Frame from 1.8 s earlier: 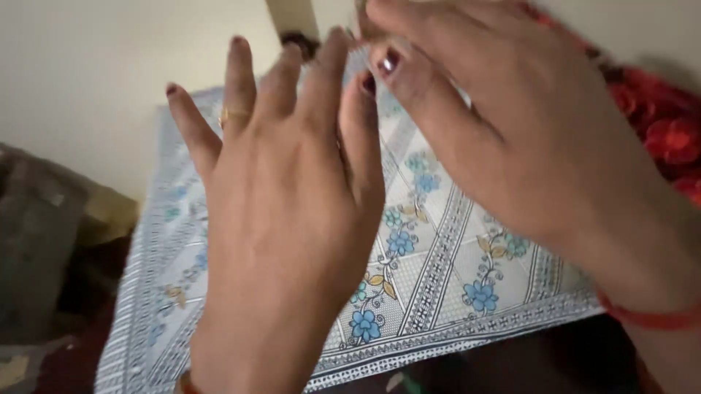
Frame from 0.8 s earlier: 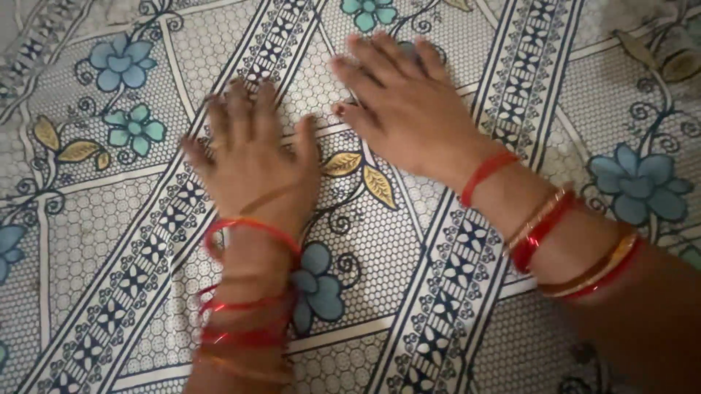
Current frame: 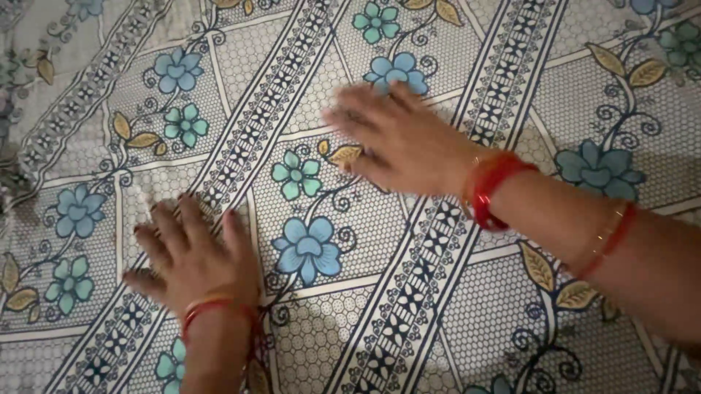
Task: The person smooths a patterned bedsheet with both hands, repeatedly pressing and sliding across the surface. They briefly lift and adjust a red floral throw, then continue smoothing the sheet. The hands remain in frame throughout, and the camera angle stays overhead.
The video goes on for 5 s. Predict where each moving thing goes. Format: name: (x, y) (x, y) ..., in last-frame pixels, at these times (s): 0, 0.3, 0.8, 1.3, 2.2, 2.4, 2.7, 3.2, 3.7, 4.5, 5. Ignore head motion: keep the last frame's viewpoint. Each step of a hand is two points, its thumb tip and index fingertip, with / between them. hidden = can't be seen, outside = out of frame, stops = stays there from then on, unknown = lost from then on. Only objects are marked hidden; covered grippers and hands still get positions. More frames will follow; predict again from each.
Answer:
left hand: (232, 211)/(180, 190) (283, 191)/(255, 156) (298, 204)/(269, 160) (297, 194)/(247, 163) (316, 151)/(269, 122) (325, 157)/(283, 127) (378, 182)/(343, 143) (429, 275)/(405, 216) (378, 183)/(334, 141) (358, 200)/(306, 168) (358, 171)/(299, 139)
right hand: (341, 167)/(324, 111) (303, 222)/(284, 177) (315, 210)/(286, 170) (301, 180)/(275, 136) (343, 174)/(321, 128) (369, 170)/(350, 124) (403, 195)/(376, 156) (451, 287)/(428, 224) (463, 182)/(445, 130) (417, 181)/(418, 117) (391, 160)/(391, 102)

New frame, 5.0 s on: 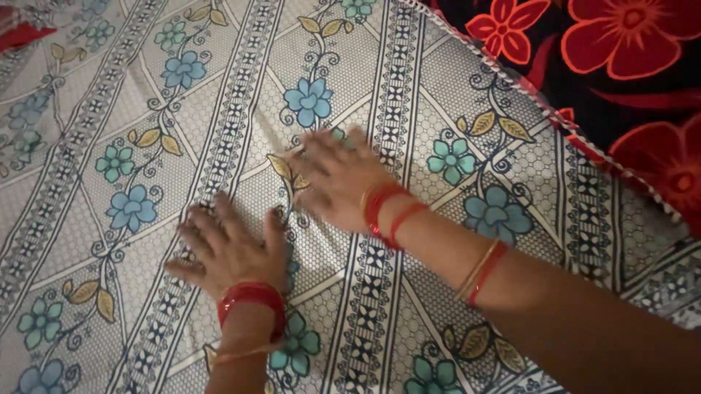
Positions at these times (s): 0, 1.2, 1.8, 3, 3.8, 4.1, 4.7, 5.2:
left hand: (270, 213)/(214, 194) (261, 218)/(231, 173) (222, 220)/(173, 196) (221, 202)/(182, 180) (214, 219)/(170, 202) (210, 226)/(161, 211) (202, 240)/(154, 229) (212, 243)/(157, 236)
right hand: (293, 200)/(289, 152) (290, 186)/(266, 147) (257, 206)/(238, 167) (248, 196)/(243, 149) (241, 241)/(216, 200) (236, 250)/(211, 210) (232, 264)/(207, 224) (228, 260)/(213, 217)

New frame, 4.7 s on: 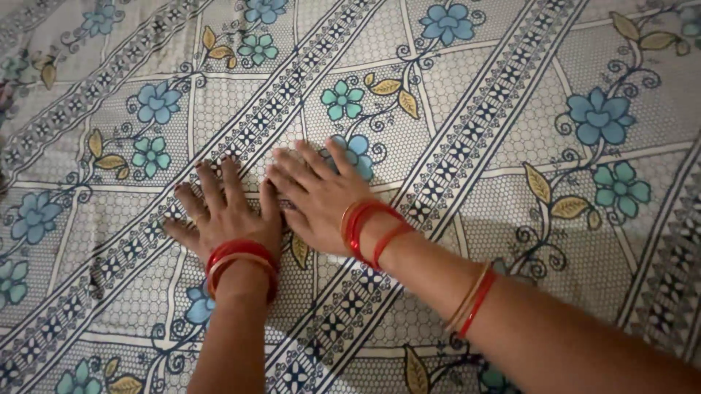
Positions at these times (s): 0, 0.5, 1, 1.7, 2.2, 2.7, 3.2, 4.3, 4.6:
left hand: (265, 181)/(224, 158) (273, 186)/(225, 165) (254, 225)/(203, 215) (278, 226)/(241, 190) (262, 254)/(218, 233) (263, 227)/(228, 196) (264, 227)/(227, 188) (262, 244)/(230, 198) (284, 304)/(281, 254)
right hand: (288, 214)/(273, 167) (285, 208)/(280, 161) (308, 254)/(281, 219) (292, 244)/(282, 195) (305, 289)/(290, 235) (292, 231)/(287, 182) (292, 253)/(278, 205) (297, 232)/(291, 178) (322, 301)/(302, 266)

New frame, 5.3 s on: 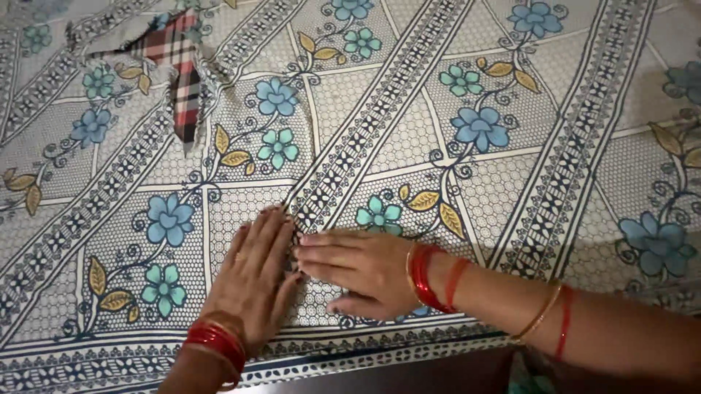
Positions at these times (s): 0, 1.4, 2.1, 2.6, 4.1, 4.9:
left hand: (298, 266)/(288, 210) (302, 234)/(271, 182) (290, 216)/(270, 163) (308, 242)/(288, 186) (269, 211)/(246, 176) (277, 208)/(251, 168)
right hand: (328, 294)/(303, 244) (321, 252)/(284, 218) (306, 217)/(281, 178) (319, 252)/(297, 207) (287, 227)/(273, 182) (343, 190)/(346, 144)

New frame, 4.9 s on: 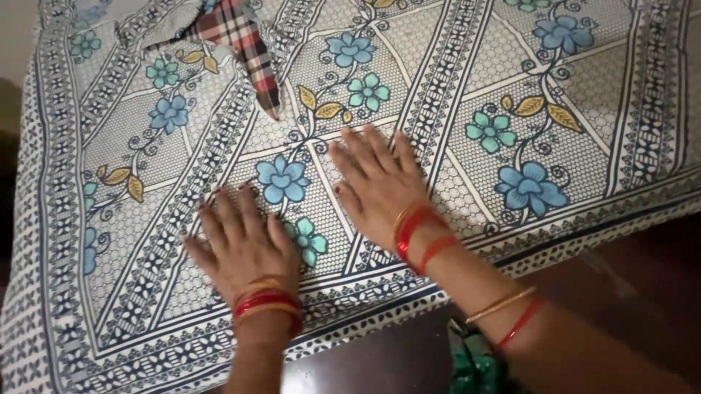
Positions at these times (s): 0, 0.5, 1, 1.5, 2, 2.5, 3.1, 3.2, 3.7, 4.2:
left hand: (278, 217)/(245, 183) (247, 226)/(193, 207) (245, 217)/(200, 188) (231, 231)/(185, 202) (246, 248)/(211, 194) (252, 219)/(211, 176) (220, 214)/(192, 186) (223, 224)/(193, 194) (248, 244)/(217, 203) (247, 252)/(212, 215)
right hand: (340, 187)/(333, 142) (317, 212)/(305, 167) (293, 208)/(278, 167) (277, 207)/(265, 163) (303, 246)/(272, 213) (270, 221)/(248, 185) (270, 210)/(268, 165) (262, 224)/(257, 178) (277, 207)/(275, 160) (273, 206)/(263, 162)

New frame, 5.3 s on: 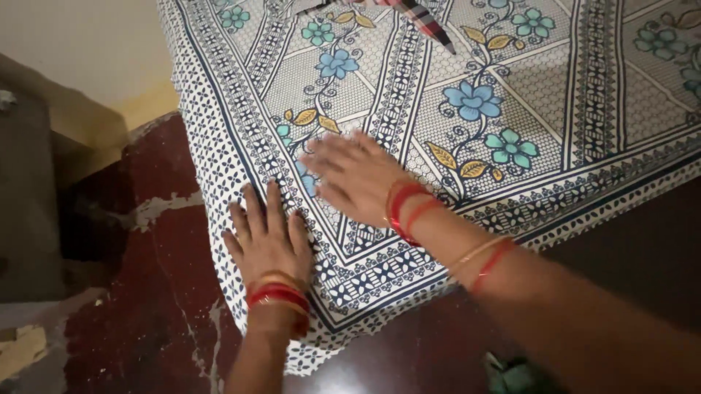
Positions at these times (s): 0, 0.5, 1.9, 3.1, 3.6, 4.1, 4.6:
left hand: (295, 213)/(268, 181) (272, 194)/(264, 157) (272, 206)/(234, 182) (279, 191)/(237, 169) (293, 169)/(252, 148) (288, 149)/(252, 129) (306, 157)/(260, 132)
right hand: (318, 188)/(303, 154) (310, 179)/(308, 142) (299, 172)/(280, 139) (309, 185)/(283, 150) (301, 148)/(289, 106) (310, 160)/(290, 138) (306, 142)/(294, 106)

